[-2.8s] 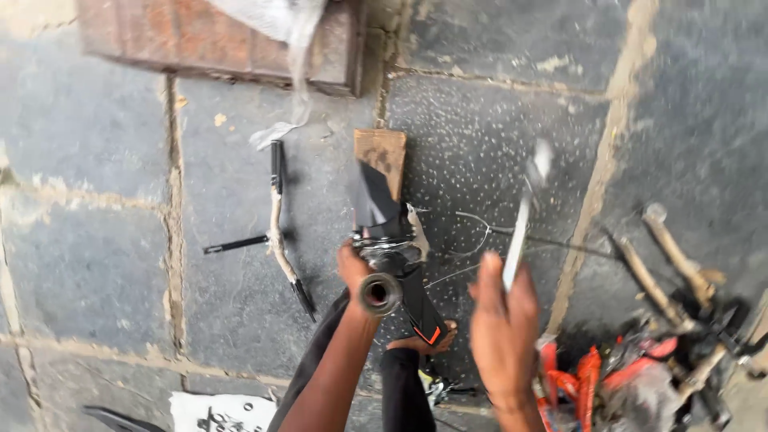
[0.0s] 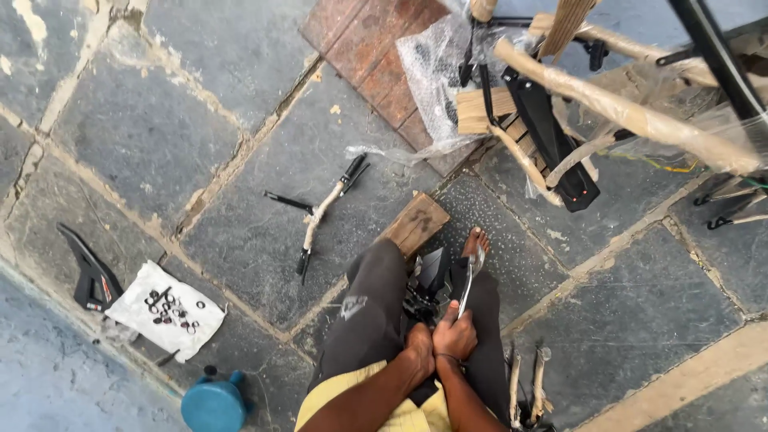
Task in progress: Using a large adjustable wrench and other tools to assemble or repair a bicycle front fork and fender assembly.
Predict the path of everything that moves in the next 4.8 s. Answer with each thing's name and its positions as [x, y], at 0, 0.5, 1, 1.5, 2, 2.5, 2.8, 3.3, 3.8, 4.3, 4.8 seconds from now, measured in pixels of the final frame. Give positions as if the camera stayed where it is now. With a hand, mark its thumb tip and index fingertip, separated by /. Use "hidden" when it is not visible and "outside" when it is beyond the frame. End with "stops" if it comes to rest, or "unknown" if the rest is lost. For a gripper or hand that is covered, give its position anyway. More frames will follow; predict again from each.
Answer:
silver adjustable pliers: [469, 282] [465, 288] [455, 283] [462, 287] [461, 280] [446, 268] [494, 275] [392, 378] [382, 392] [440, 356] [447, 348]
bicycle front fork with black fender: hidden hidden hidden [419, 301] [415, 299] [411, 280] [417, 285] [453, 290] stops
right hand: [453, 302]/[453, 319] [451, 306]/[451, 320] [446, 314]/[447, 329] [449, 319]/[449, 334] [446, 310]/[445, 325] [436, 294]/[433, 309] [477, 302]/[479, 311] [389, 412]/[386, 424] [351, 416]/[345, 407] [411, 417]/[405, 372] [438, 419]/[422, 369]

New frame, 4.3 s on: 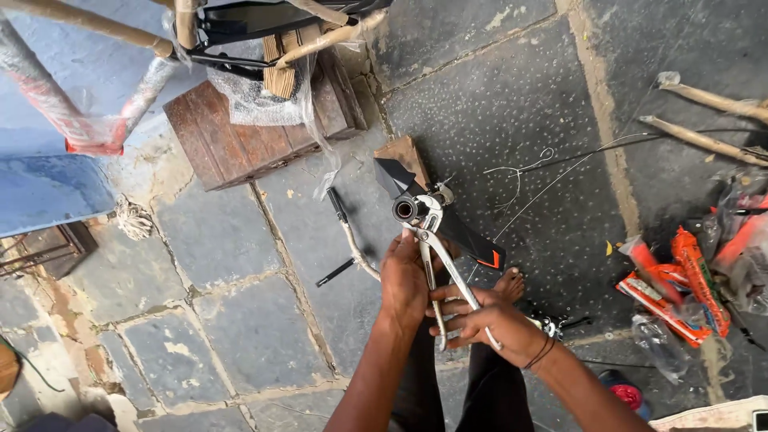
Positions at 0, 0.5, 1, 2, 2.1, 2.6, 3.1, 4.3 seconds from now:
silver adjustable pliers: [438, 254] [434, 242] [437, 295] [393, 269] [400, 270] [452, 247] [451, 236] [432, 252]
left hand: [407, 231]/[423, 228] [405, 226]/[421, 228] [431, 291]/[439, 287] [384, 272]/[385, 263] [392, 270]/[392, 260] [435, 238]/[439, 234] [437, 234]/[439, 229] [448, 231]/[444, 259]
right hand: [466, 327]/[433, 298] [485, 304]/[440, 281] [444, 352]/[442, 339] [403, 328]/[405, 322] [406, 335]/[411, 326] [496, 313]/[453, 283] [504, 280]/[466, 271] [438, 304]/[415, 308]

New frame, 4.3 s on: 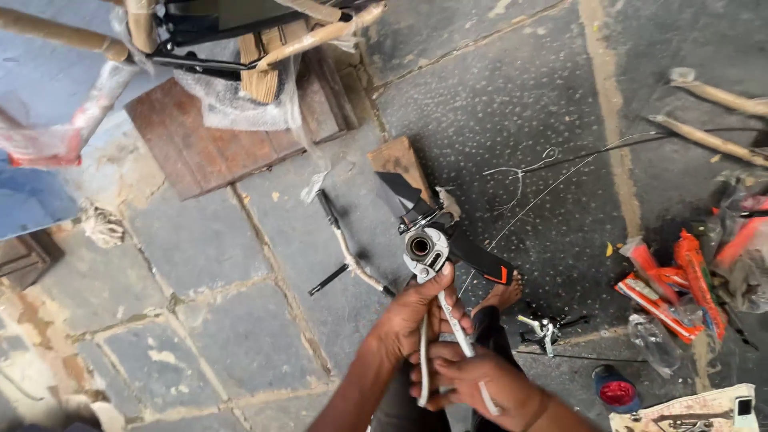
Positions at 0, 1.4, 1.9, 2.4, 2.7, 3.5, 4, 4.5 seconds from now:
silver adjustable pliers: [437, 294] [453, 273] [433, 289] [452, 278] [449, 265] [446, 287] [457, 273] [515, 323]
bicycle front fork with black fender: [426, 221] [410, 214] [413, 214] [413, 214] [404, 208] [411, 218] [413, 210] [406, 211]
left hand: [454, 271]/[450, 301] [455, 242]/[473, 269] [450, 271]/[431, 294] [464, 253]/[468, 285] [451, 235]/[461, 265] [468, 267]/[463, 295] [458, 242]/[458, 275] [529, 328]/[527, 344]
right hand: [442, 357]/[417, 356] [501, 318]/[495, 344] [428, 377]/[407, 350] [494, 354]/[461, 351] [505, 327]/[492, 341] [485, 376]/[445, 362] [521, 354]/[495, 356] [531, 407]/[527, 403]

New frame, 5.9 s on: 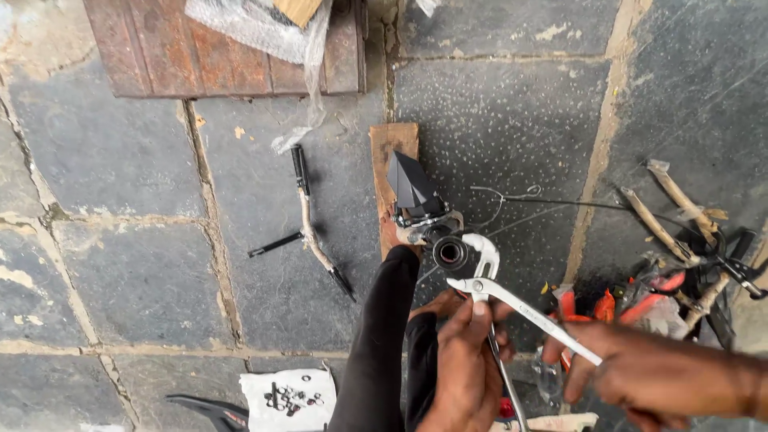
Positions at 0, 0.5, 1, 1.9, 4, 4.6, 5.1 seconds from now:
silver adjustable pliers: [492, 295] [481, 291] [484, 300] [487, 304] [447, 307] [491, 291] [446, 300]
left hand: [475, 306]/[491, 298] [467, 292]/[480, 285] [482, 264]/[488, 311] [486, 273]/[510, 313] [485, 302]/[451, 326] [483, 255]/[499, 300] [478, 287]/[445, 299]
right hand: [609, 390]/[573, 352] [572, 388]/[542, 357] [518, 381]/[504, 401] [523, 366]/[503, 398] [419, 393]/[386, 378] [535, 357]/[520, 388] [383, 387]/[350, 388]

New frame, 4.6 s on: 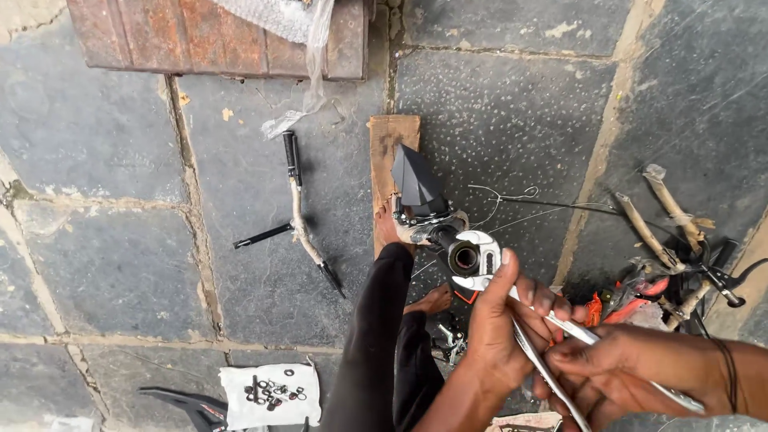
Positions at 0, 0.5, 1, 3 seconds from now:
silver adjustable pliers: [509, 294] [459, 301] [489, 305] [485, 313]
left hand: [502, 257]/[519, 304] [496, 290]/[461, 302] [508, 268]/[499, 313] [515, 296]/[513, 317]
right hand: [555, 364]/[536, 395] [390, 390]/[353, 390] [517, 368]/[483, 381] [501, 408]/[471, 392]

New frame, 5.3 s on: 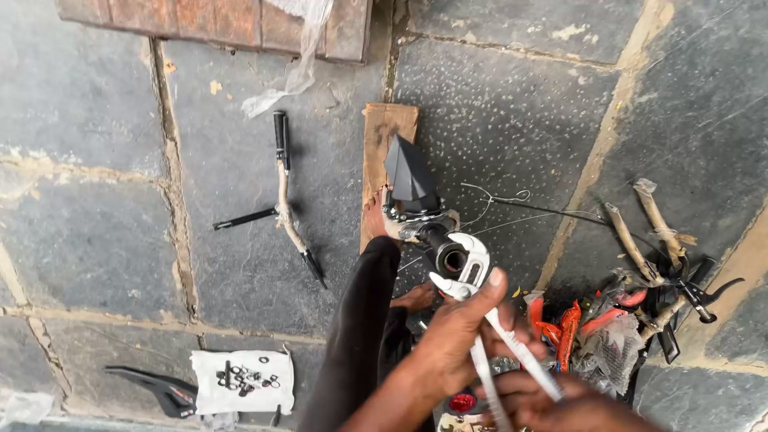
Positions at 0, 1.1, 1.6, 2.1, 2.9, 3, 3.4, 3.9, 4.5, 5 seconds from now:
silver adjustable pliers: [484, 312] [471, 309] [452, 316] [479, 303] [494, 310] [497, 309] [481, 306] [486, 298] [484, 294] [479, 297]
bicycle front fork with black fender: [418, 218] [393, 218] [392, 216] [411, 215] [411, 215] [411, 215] [411, 215] [411, 215] [411, 215] [422, 202]
left hand: [496, 279]/[503, 326] [477, 267]/[500, 319] [481, 288]/[454, 324] [521, 303]/[515, 334] [488, 324]/[489, 341] [484, 323]/[488, 340] [471, 306]/[491, 307] [472, 299]/[491, 297] [459, 282]/[477, 280] [500, 269]/[481, 311]

